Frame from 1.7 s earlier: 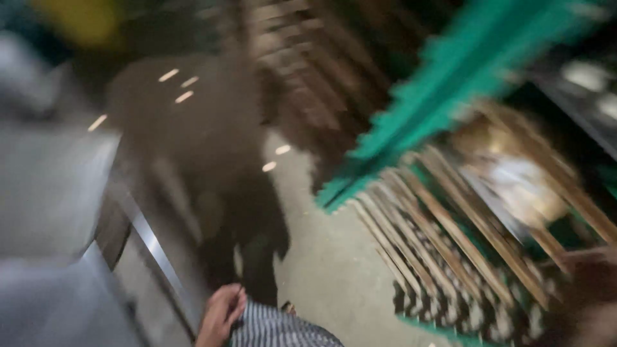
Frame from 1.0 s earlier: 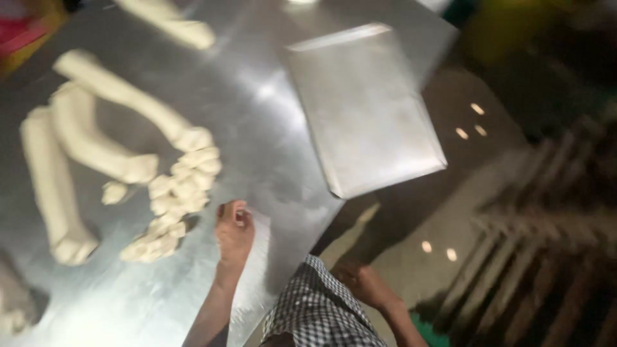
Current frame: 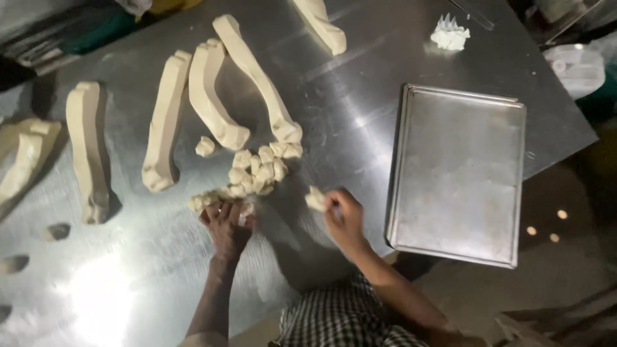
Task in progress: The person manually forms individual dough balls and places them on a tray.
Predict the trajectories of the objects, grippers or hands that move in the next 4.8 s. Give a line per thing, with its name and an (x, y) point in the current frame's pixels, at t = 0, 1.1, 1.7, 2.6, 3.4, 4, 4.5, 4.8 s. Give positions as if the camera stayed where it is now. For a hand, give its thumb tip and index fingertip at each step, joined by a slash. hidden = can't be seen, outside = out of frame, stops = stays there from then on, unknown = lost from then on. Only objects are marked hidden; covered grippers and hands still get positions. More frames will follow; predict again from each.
left hand: (249, 221)/(245, 210) (305, 265)/(299, 260) (301, 207)/(294, 203) (289, 205)/(279, 202) (277, 217)/(266, 211) (287, 268)/(283, 259) (292, 203)/(284, 198) (294, 246)/(291, 238)
right hand: (325, 205)/(328, 203) (328, 238)/(330, 232) (322, 192)/(325, 184) (321, 174)/(324, 169) (332, 184)/(331, 179) (342, 229)/(341, 220) (336, 161)/(338, 157) (321, 204)/(321, 200)

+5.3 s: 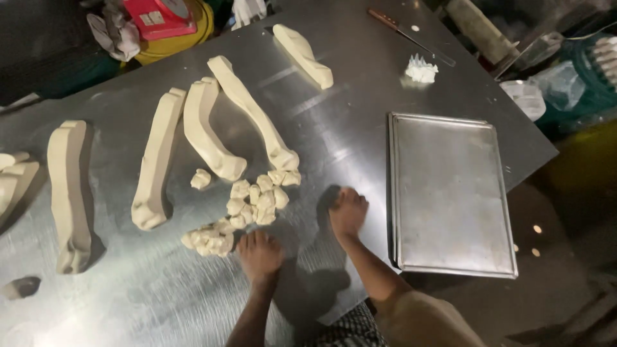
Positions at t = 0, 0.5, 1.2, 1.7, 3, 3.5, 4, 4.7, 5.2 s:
small dough ball: hidden hidden (339, 232) (446, 265) (434, 171) (454, 175) stops
small dough ball: hidden hidden hidden hidden hidden (285, 192) (336, 265) hidden hidden
left hand: (270, 242)/(264, 240) (277, 302)/(273, 295) (289, 266)/(279, 252) (431, 163)/(431, 148) (307, 293)/(296, 289) (293, 282)/(287, 272) (300, 246)/(302, 224) (280, 306)/(274, 292) (316, 286)/(312, 279)
right hand: (341, 201)/(343, 195) (348, 258)/(347, 253) (336, 236)/(332, 227) (429, 277)/(430, 260) (420, 179)/(430, 167) (289, 198)/(287, 182) (335, 275)/(346, 273) (344, 257)/(348, 244) (332, 265)/(333, 259)

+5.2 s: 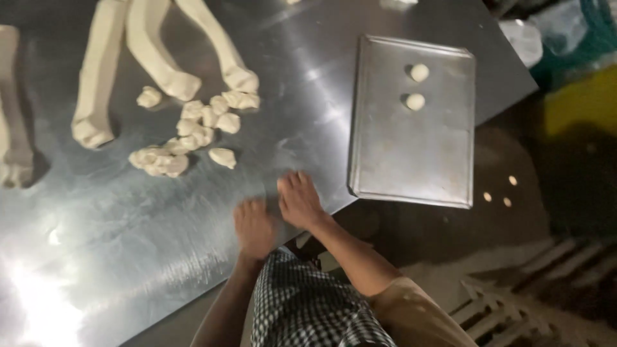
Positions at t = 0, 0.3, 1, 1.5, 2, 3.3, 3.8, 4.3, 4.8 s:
small dough ball: hidden hidden (295, 226) (302, 257) hidden hidden hidden hidden hidden
left hand: (266, 214)/(263, 207) (218, 266)/(207, 253) (282, 191)/(293, 208) (304, 230)/(308, 237) (227, 232)/(217, 227) (223, 199)/(219, 193) (225, 250)/(222, 240) (231, 191)/(222, 187) (213, 251)/(207, 239)
right hand: (284, 195)/(285, 189) (306, 202)/(307, 194) (294, 191)/(299, 205) (310, 209)/(311, 218) (310, 190)/(315, 186) (294, 142)/(296, 140) (300, 201)/(296, 194) (291, 139)/(292, 133) (303, 194)/(303, 187)

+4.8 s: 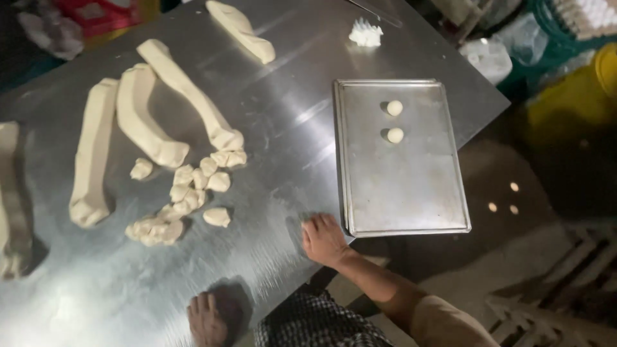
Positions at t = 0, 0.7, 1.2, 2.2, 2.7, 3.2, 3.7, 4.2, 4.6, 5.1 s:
small dough ball: hidden hidden hidden hidden (366, 188) (385, 174) (387, 170) (390, 166) (402, 164) (402, 164)
small dough ball: hidden hidden hidden hidden (390, 215) (460, 215) (458, 202) (432, 192) (409, 192) (409, 190)
left hand: (225, 306)/(218, 294) (252, 279)/(248, 268) (231, 247)/(223, 244) (247, 232)/(240, 234) (367, 193)/(365, 178) (390, 161)/(376, 143) (395, 170)/(380, 146) (390, 172)/(388, 158) (353, 186)/(344, 175) (283, 258)/(275, 251)
right hand: (306, 233)/(304, 226) (285, 225)/(282, 221) (293, 182)/(292, 178) (280, 194)/(286, 190) (385, 218)/(385, 206) (459, 218)/(459, 211) (454, 205)/(455, 195) (426, 199)/(428, 183) (403, 200)/(405, 184) (398, 199)/(405, 177)

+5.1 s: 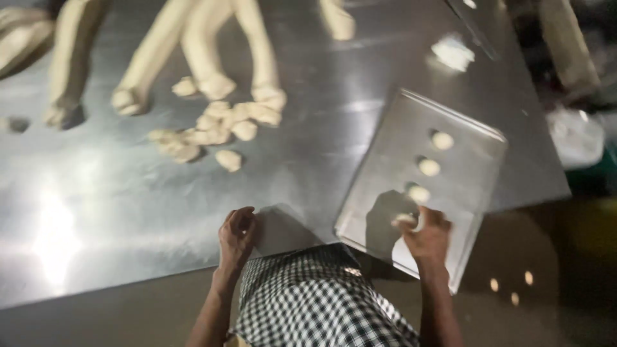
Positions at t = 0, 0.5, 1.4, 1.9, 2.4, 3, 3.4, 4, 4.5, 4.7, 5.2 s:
small dough ball: (228, 160) (219, 150) (278, 217) (284, 220) hidden hidden hidden hidden hidden hidden hidden
left hand: (253, 218)/(251, 209) (177, 182)/(177, 174) (183, 131)/(181, 125) (202, 185)/(201, 165) (237, 171)/(226, 166) (197, 228)/(195, 216) (235, 166)/(229, 160) (203, 213)/(200, 207) (256, 177)/(253, 169) (229, 229)/(230, 222) (228, 167)/(224, 161)
right hand: (390, 223)/(409, 207) (227, 161)/(224, 142) (276, 217)/(285, 208) (281, 216)/(287, 213) (278, 160)/(286, 159) (284, 210)/(287, 202) (281, 161)/(284, 160) (283, 202)/(284, 193) (272, 151)/(276, 147) (264, 201)/(263, 195) (291, 155)/(292, 153)

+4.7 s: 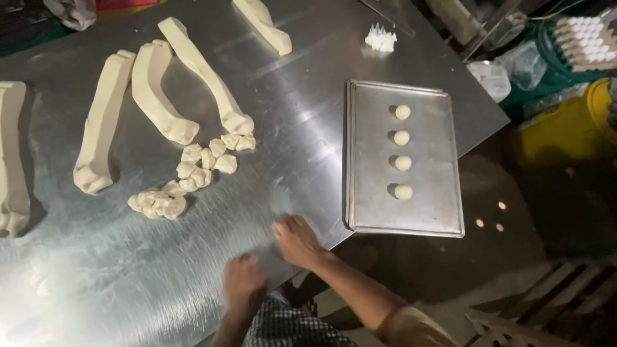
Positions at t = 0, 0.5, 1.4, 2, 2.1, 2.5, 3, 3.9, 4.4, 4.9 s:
small dough ball: hidden hidden hidden hidden hidden hidden hidden hidden (290, 194) (414, 141)
left hand: (256, 272)/(253, 265) (233, 212)/(226, 207) (212, 233)/(207, 228) (224, 291)/(223, 278) (212, 279)/(210, 270) (231, 209)/(223, 206) (214, 267)/(209, 257) (227, 281)/(222, 266) (251, 230)/(242, 222) (350, 152)/(352, 135)
right hand: (283, 229)/(279, 223) (288, 177)/(289, 175) (296, 180)/(295, 172) (305, 229)/(302, 221) (307, 218)/(304, 208) (285, 170)/(287, 163) (303, 215)/(301, 207) (310, 213)/(310, 205) (287, 187)/(293, 181) (407, 147)/(414, 130)

